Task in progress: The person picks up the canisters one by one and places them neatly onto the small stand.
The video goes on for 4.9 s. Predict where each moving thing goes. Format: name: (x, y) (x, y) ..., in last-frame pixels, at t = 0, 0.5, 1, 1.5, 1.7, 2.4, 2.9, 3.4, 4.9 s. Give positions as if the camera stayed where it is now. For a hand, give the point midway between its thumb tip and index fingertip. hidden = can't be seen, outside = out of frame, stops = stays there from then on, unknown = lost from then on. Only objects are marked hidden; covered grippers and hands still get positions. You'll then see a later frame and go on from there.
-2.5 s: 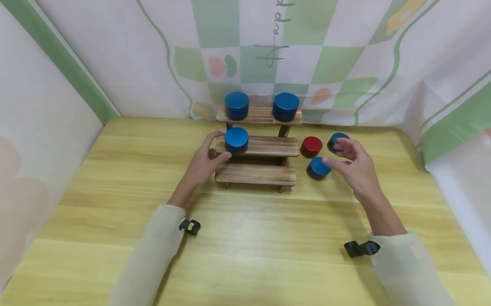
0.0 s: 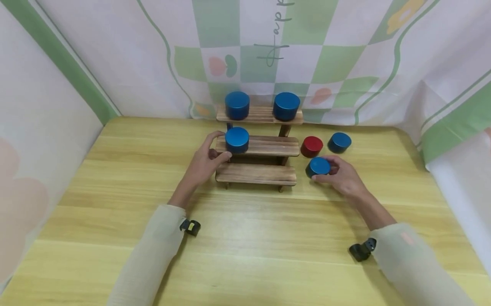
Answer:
blue round canister: (318, 168) (317, 165) (318, 156) (308, 148) (300, 145) (288, 141) (283, 140) stops
left hand: (238, 142) (238, 142) (238, 141) (237, 142) (238, 141) (238, 141) (238, 141) (238, 141) (233, 154)
right hand: (326, 167) (325, 162) (329, 154) (318, 147) (312, 143) (299, 140) (293, 139) (294, 139) (340, 151)

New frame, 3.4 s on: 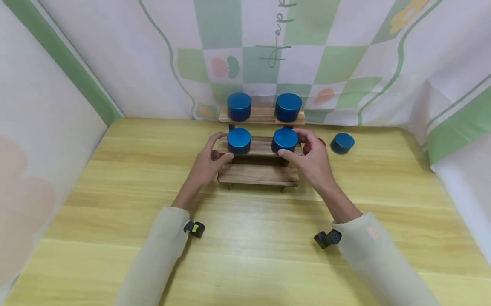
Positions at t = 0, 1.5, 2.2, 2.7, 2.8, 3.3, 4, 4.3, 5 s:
left hand: (240, 142) (235, 155) (238, 169) stops
right hand: (296, 140) (343, 152) (353, 148) (362, 148) (365, 148) (367, 148) (358, 144) (352, 144) (352, 147)

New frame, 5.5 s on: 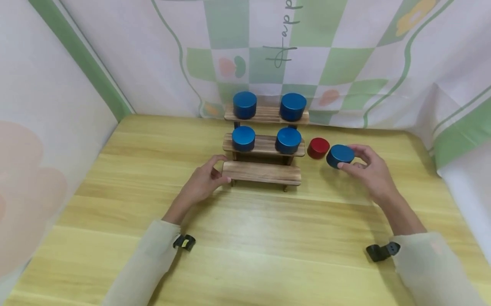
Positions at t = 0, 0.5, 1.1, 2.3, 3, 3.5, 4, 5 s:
blue round canister: (340, 156) (325, 167) (299, 172) (247, 169) (241, 168) stops
right hand: (352, 156) (336, 167) (311, 171) (259, 169) (253, 168) (254, 168) (266, 168) (312, 164)

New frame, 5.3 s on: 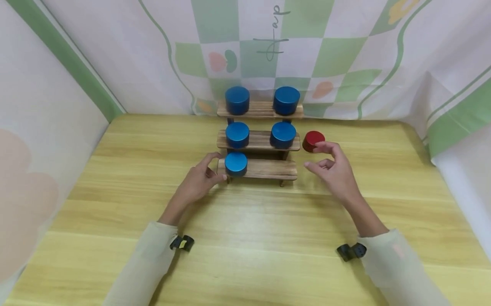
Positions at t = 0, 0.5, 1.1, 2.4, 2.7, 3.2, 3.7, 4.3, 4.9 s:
red round canister: (313, 140) (313, 140) (313, 140) (312, 142) (311, 145) (314, 156) (311, 159) (294, 165) (283, 167)
right hand: (321, 153) (338, 146) (340, 144) (322, 138) (321, 142) (325, 151) (323, 157) (306, 162) (296, 164)

